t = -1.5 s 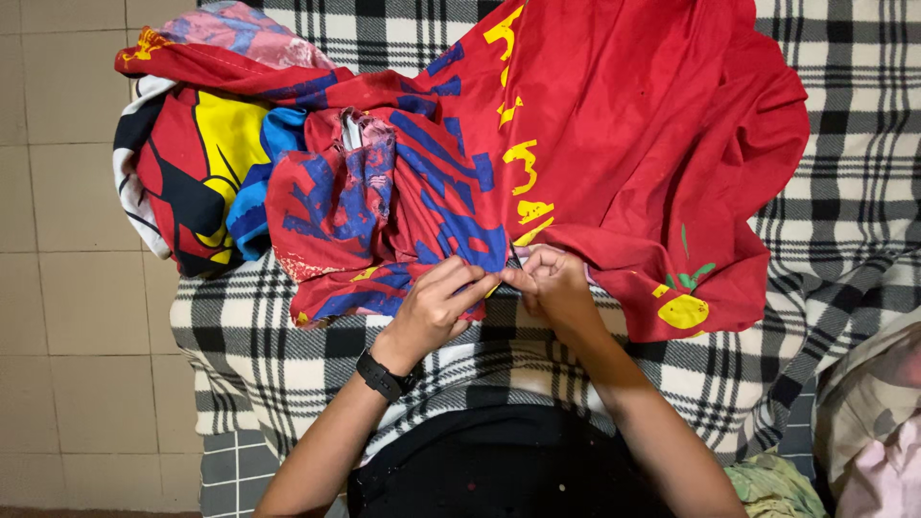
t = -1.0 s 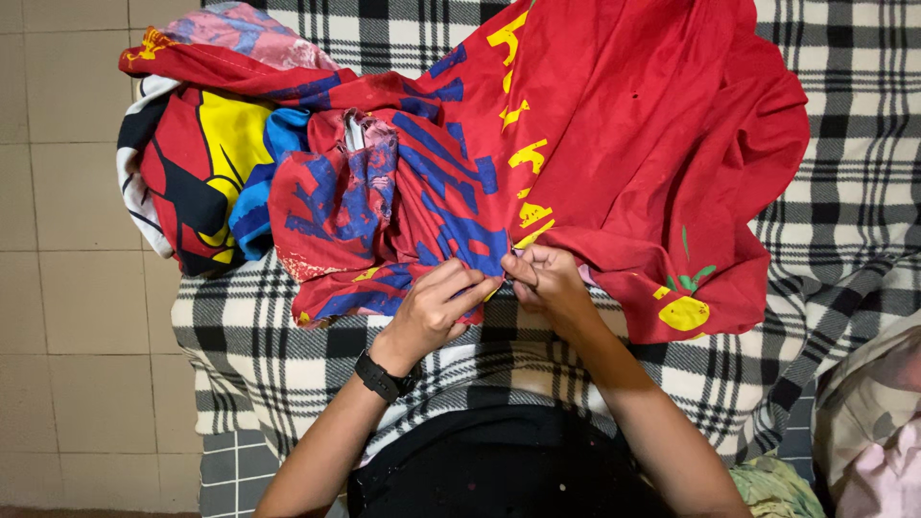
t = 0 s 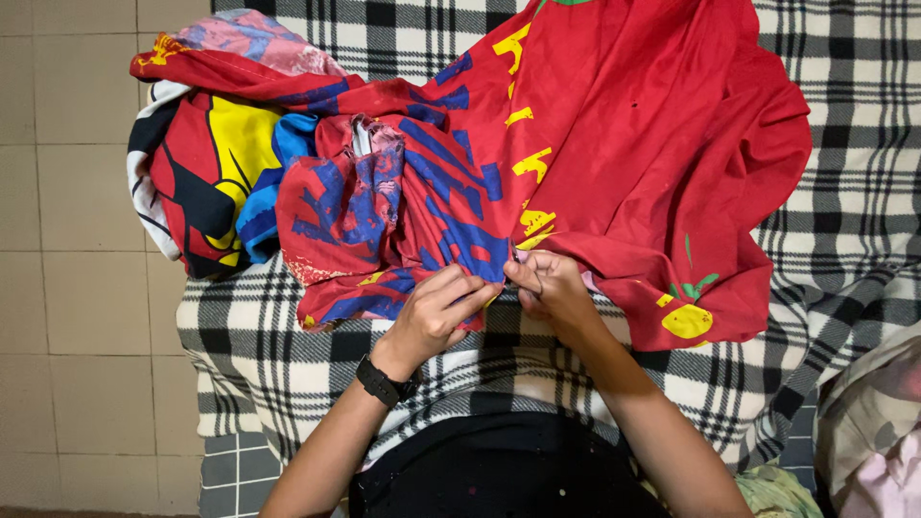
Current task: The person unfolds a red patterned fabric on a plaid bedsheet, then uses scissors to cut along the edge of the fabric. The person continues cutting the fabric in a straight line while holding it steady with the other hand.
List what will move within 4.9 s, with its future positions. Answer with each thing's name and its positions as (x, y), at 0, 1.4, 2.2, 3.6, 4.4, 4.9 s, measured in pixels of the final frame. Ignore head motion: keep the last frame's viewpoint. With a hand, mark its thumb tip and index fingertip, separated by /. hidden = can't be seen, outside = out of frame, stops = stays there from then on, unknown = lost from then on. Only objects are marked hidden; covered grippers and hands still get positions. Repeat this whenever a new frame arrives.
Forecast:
red patterned fabric: (543, 155) (542, 163) (549, 136) (530, 163) (518, 188) (514, 189)
small metal scissors: (517, 266) (530, 257) hidden (543, 62) (517, 277) (504, 310)
left hand: (469, 314)/(498, 284) (536, 279)/(539, 262) (443, 223)/(457, 201) (399, 105)/(401, 91) (496, 288)/(488, 252) (480, 288)/(477, 271)
right hand: (510, 263)/(526, 286) (526, 279)/(538, 272) (668, 220)/(671, 204) (551, 72)/(554, 55) (513, 306)/(507, 285) (506, 320)/(494, 324)

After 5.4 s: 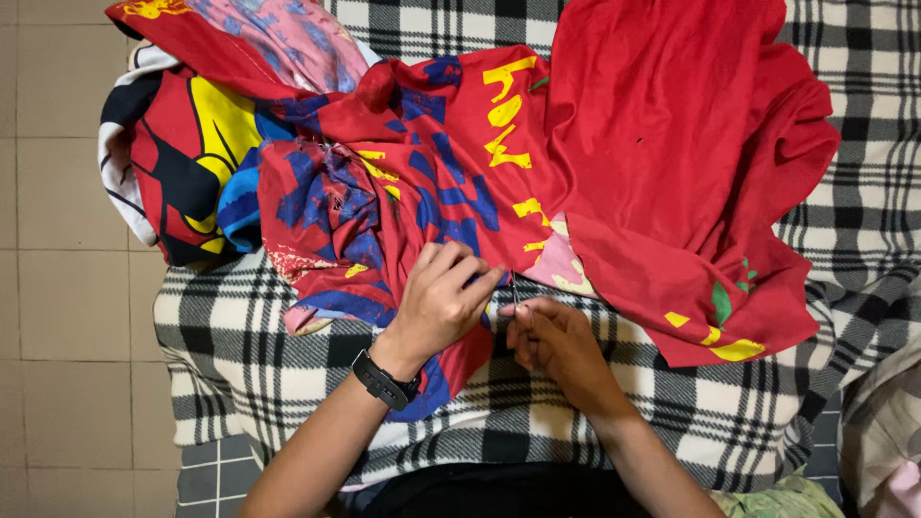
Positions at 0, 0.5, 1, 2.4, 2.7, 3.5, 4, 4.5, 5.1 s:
small metal scissors: (517, 302) (518, 295) (516, 297) (511, 297) (511, 295) (514, 288) (511, 279) (511, 273) (515, 285)
left hand: (490, 287)/(499, 270) (487, 293)/(496, 275) (488, 296)/(496, 278) (486, 285)/(478, 247) (478, 280)/(485, 258) (476, 281)/(489, 257) (469, 281)/(481, 258) (474, 272)/(475, 258) (468, 271)/(477, 248)
right hand: (524, 309)/(504, 313) (522, 313)/(507, 313) (527, 306)/(506, 317) (518, 312)/(499, 310) (517, 312)/(499, 315) (526, 298)/(503, 306) (518, 295)/(501, 301) (514, 284)/(502, 290) (507, 304)/(510, 315)

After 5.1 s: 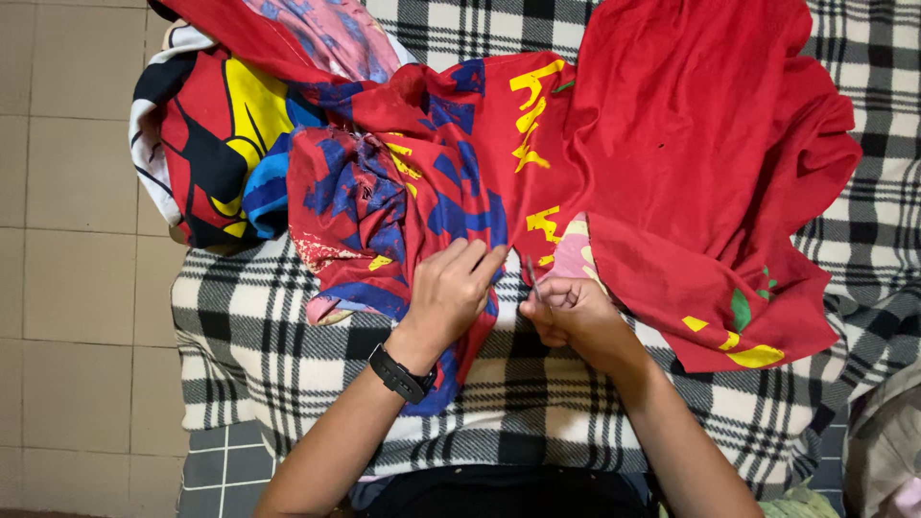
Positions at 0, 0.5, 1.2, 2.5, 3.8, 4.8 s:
red patterned fabric: (550, 170) (547, 170) (545, 169) (549, 163) (586, 243) (579, 247)
small metal scissors: (535, 283) (521, 266) (511, 257) (511, 235) hidden (600, 329)
left hand: (490, 268)/(500, 245) (490, 271)/(500, 247) (484, 270)/(496, 246) (480, 275)/(498, 250) (584, 379)/(571, 290) (532, 347)/(541, 298)
right hand: (527, 303)/(529, 313) (524, 273)/(517, 298) (517, 256)/(507, 282) (510, 229)/(509, 258) (679, 314)/(694, 282) (595, 346)/(575, 323)

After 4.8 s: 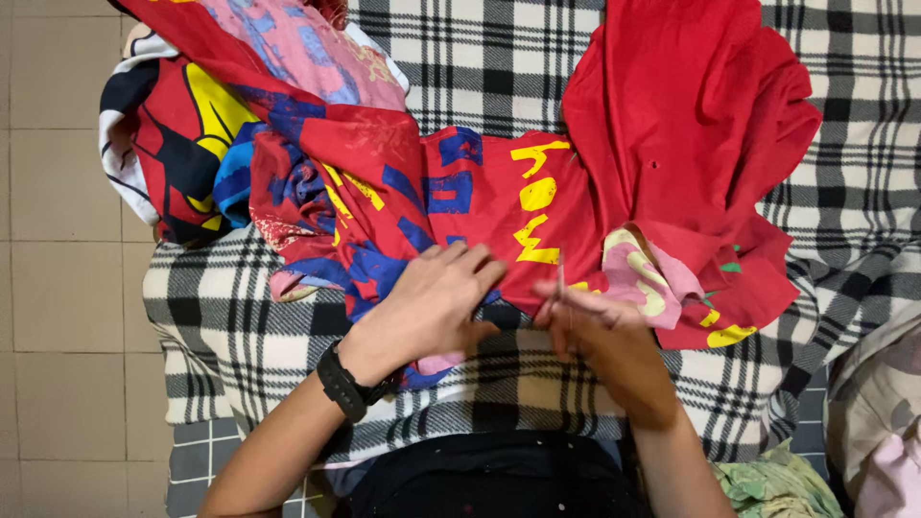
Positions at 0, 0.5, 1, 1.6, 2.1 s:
small metal scissors: (563, 295) (503, 323) (509, 314) (511, 317) (514, 308)
left hand: (495, 315)/(502, 265) (477, 301)/(490, 281) stops
right hand: (558, 311)/(539, 291) (513, 343)/(488, 344) (517, 324)/(489, 327) stops

